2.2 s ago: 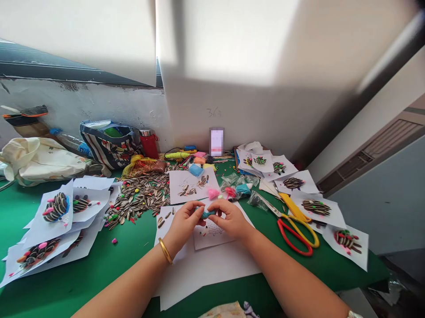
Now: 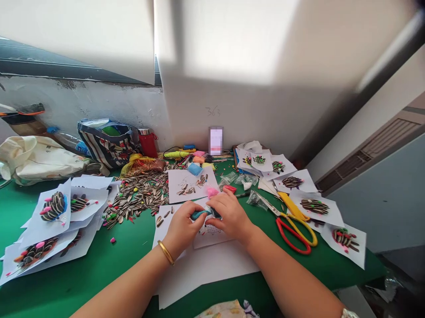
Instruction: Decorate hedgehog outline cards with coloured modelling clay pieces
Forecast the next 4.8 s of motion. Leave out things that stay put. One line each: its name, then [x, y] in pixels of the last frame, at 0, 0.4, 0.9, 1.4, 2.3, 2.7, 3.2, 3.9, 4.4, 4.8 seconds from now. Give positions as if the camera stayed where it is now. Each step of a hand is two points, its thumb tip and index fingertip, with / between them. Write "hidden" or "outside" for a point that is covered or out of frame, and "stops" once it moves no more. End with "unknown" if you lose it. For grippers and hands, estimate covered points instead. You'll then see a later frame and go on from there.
small blue clay lump: [198, 215] [197, 213] [202, 215] [197, 207] [182, 202] [187, 203] [196, 206] [209, 203] [212, 200] [206, 210]
plastic bag of blue clay: [213, 211] [209, 212] [212, 215] [219, 209] [227, 195] [227, 194] [239, 192] [244, 196] stops
left hand: [206, 213]/[204, 213] [204, 211]/[204, 213] [209, 214]/[210, 213] [199, 203]/[199, 209] [192, 199]/[189, 194] [184, 197]/[190, 191] [196, 201]/[193, 194] [200, 206]/[200, 193] [198, 204]/[198, 198] [207, 208]/[210, 208]
right hand: [204, 223]/[206, 207] [203, 226]/[203, 206] [208, 215]/[205, 214] [213, 210]/[212, 208] [223, 197]/[222, 194] [224, 196]/[221, 192] [237, 192]/[233, 184] [213, 206]/[209, 200] [217, 199]/[215, 196] [207, 213]/[206, 207]

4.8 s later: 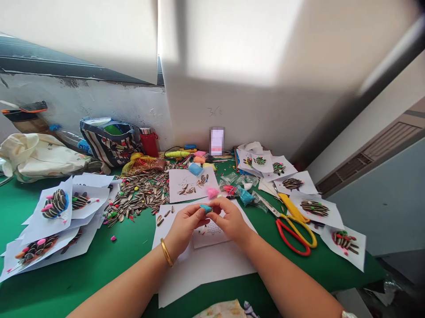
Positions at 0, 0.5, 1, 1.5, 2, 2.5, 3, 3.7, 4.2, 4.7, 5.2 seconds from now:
small blue clay lump: [207, 209] [200, 204] [201, 218] [200, 217] [200, 218] [200, 218] [203, 210] stops
plastic bag of blue clay: [245, 196] [243, 191] [222, 197] [219, 201] [215, 205] [215, 204] [240, 187] [246, 189] stops
left hand: [207, 208]/[211, 207] [204, 207]/[202, 197] [203, 214]/[210, 202] [201, 213]/[207, 197] [203, 218]/[212, 204] [203, 218]/[210, 198] [202, 204]/[207, 203] [202, 207]/[206, 202] [203, 206]/[206, 199] [207, 210]/[206, 203] [206, 208]/[206, 207]
right hand: [208, 213]/[207, 207] [241, 195]/[243, 191] [219, 205]/[219, 193] [215, 209]/[215, 195] [212, 213]/[211, 200] [211, 212]/[211, 199] [242, 190]/[241, 183] [203, 215]/[203, 204] [205, 212]/[203, 202] [207, 211]/[204, 208] [205, 217]/[202, 204]

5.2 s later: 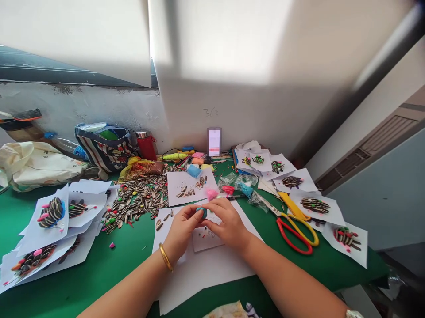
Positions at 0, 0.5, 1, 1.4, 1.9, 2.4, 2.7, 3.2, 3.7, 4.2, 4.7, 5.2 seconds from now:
left hand: [205, 211]/[205, 210] [207, 214]/[210, 212] [203, 211]/[204, 207] [207, 212]/[211, 214] [201, 208]/[206, 208] [199, 207]/[202, 205] [196, 205]/[203, 203] [197, 205]/[204, 204] [201, 210]/[207, 201] [208, 216]/[208, 206] [198, 206]/[202, 205] [197, 205]/[199, 203]

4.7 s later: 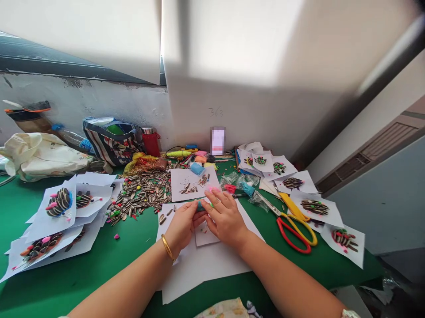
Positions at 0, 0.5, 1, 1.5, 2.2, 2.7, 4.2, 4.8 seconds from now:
right hand: [208, 216]/[200, 202] [210, 215]/[204, 199] [207, 216]/[203, 200] [206, 218]/[201, 203] [205, 218]/[202, 201] [205, 219]/[202, 199] [202, 224]/[199, 203] [204, 221]/[200, 203]

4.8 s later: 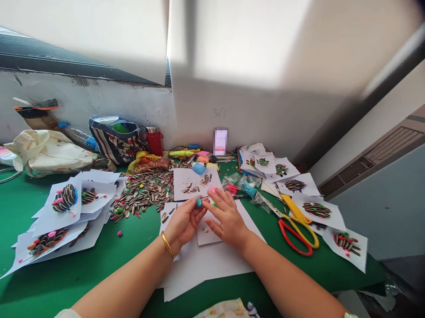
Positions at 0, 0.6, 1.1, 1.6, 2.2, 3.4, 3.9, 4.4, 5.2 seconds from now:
small blue clay lump: [199, 202] [202, 206] [200, 204] [203, 203] [201, 202] [229, 192] [231, 211] hidden hidden
left hand: [197, 199]/[201, 196] [199, 200]/[206, 198] [195, 197]/[204, 196] [195, 196]/[207, 197] [192, 194]/[206, 195] [200, 198]/[205, 199] [201, 200]/[205, 201] [205, 203]/[208, 203] [207, 205]/[208, 203]
right hand: [207, 220]/[203, 202] [206, 219]/[203, 200] [207, 219]/[203, 203] [205, 219]/[201, 204] [206, 221]/[202, 202] [232, 193]/[229, 190] [233, 207]/[230, 202] [224, 238]/[224, 210] [229, 223]/[224, 205]

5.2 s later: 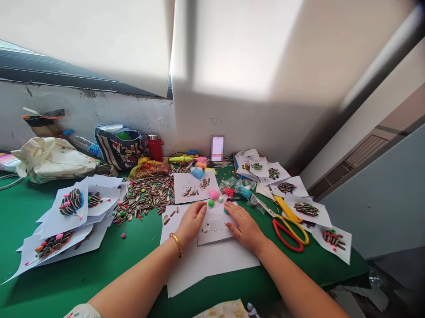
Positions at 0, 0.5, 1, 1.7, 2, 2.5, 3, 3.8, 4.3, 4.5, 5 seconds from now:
left hand: [207, 207]/[208, 205] [208, 208]/[209, 205] [207, 208]/[209, 206] [218, 222]/[221, 216] [223, 229]/[222, 220] [224, 230]/[222, 220] [230, 234]/[223, 220] stops
right hand: [227, 223]/[223, 206] [227, 221]/[220, 212] [228, 219]/[220, 213] [226, 219]/[223, 220] [231, 218]/[224, 214] [230, 216]/[226, 214] [231, 214]/[224, 206] [226, 213]/[224, 204] [231, 211]/[228, 207] [231, 217]/[232, 212] [225, 213]/[225, 214]

